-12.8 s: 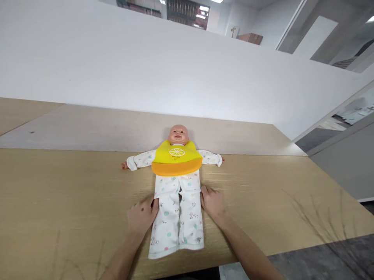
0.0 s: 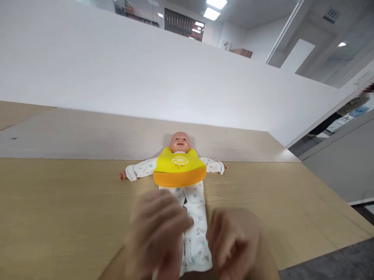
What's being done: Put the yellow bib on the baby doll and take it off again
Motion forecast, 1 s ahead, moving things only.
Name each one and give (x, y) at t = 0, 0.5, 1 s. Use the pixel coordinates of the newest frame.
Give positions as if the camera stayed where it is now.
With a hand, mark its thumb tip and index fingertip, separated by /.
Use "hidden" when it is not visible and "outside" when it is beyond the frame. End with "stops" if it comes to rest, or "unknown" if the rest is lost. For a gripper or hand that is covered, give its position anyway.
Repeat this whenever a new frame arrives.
left hand: (181, 218)/(190, 227) (171, 153)/(170, 155) (164, 137)/(169, 143)

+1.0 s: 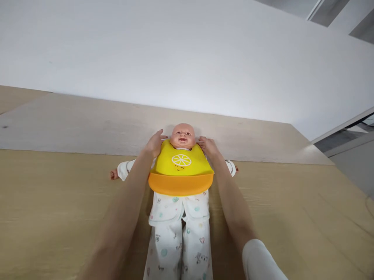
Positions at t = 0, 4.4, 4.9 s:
baby doll in white pajamas: (181, 201) outside (188, 274)
yellow bib with orange pocket: (181, 169) (188, 257) (187, 250)
left hand: (164, 130)/(170, 136) (174, 192)/(179, 182) (171, 194)/(178, 182)

